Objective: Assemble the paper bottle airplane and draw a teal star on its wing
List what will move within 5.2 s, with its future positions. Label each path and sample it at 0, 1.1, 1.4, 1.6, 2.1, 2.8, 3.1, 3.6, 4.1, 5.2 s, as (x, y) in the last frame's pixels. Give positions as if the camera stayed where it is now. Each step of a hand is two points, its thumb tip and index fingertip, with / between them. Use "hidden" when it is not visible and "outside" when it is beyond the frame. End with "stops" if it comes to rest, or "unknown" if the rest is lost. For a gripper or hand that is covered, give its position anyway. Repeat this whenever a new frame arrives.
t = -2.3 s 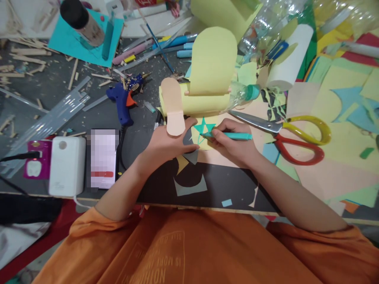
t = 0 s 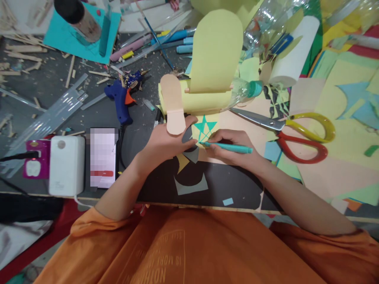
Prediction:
teal marker pen: (229, 147) (232, 146) (233, 145) (232, 146) (229, 149) (228, 146) (229, 145) (228, 144) (227, 143) (239, 128)
right hand: (207, 147)/(212, 152) (213, 142)/(217, 149) (214, 141)/(218, 148) (213, 142)/(217, 148) (210, 145)/(214, 151) (211, 142)/(214, 147) (211, 141)/(213, 147) (211, 140)/(212, 147) (210, 140)/(211, 144) (219, 121)/(221, 124)

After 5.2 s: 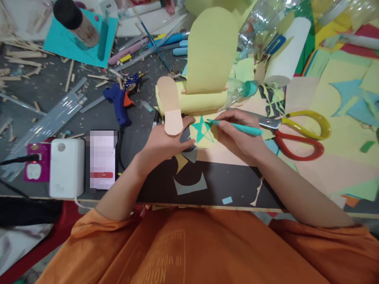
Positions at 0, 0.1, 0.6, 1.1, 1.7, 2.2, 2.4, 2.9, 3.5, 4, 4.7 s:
teal marker pen: (235, 127) (232, 128) (230, 128) (231, 128) (232, 134) (233, 132) (229, 132) (233, 132) (237, 131) (232, 140) (234, 138)
right hand: (216, 121)/(217, 123) (211, 126)/(215, 126) (211, 127)/(215, 131) (211, 126)/(217, 131) (209, 135)/(216, 137) (212, 135)/(219, 139) (210, 133)/(214, 136) (212, 132)/(220, 139) (217, 129)/(217, 131) (210, 138)/(215, 142) (211, 136)/(215, 141)

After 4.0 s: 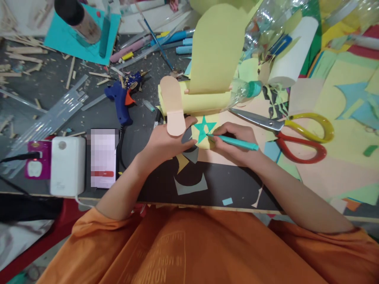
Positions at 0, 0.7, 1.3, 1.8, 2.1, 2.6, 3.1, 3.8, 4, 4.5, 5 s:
teal marker pen: (234, 141) (236, 139) (233, 142) (234, 139) (233, 140) (232, 139) (232, 138) (231, 137) (231, 136) stops
right hand: (212, 138)/(217, 143) (213, 136)/(217, 142) (211, 138)/(215, 144) (211, 136)/(216, 141) (211, 137)/(214, 141) (211, 136)/(214, 140) (211, 135)/(213, 138) stops

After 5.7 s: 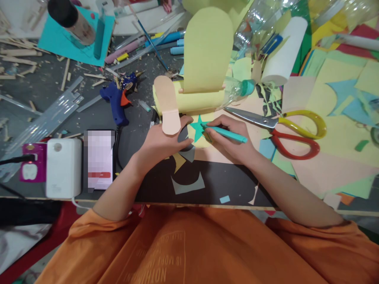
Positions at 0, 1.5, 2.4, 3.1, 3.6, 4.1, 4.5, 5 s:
teal marker pen: (226, 133) (231, 129) (233, 128) (234, 127) stops
right hand: (206, 130)/(208, 133) (207, 128)/(219, 135) (209, 126)/(221, 134) stops

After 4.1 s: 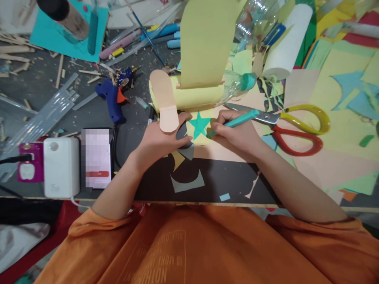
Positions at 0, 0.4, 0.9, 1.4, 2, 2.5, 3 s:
right hand: (211, 128)/(226, 131) (209, 121)/(222, 128) (211, 125)/(224, 130) (212, 119)/(224, 127) (212, 125)/(224, 130) (215, 123)/(229, 129) (212, 127)/(227, 130)

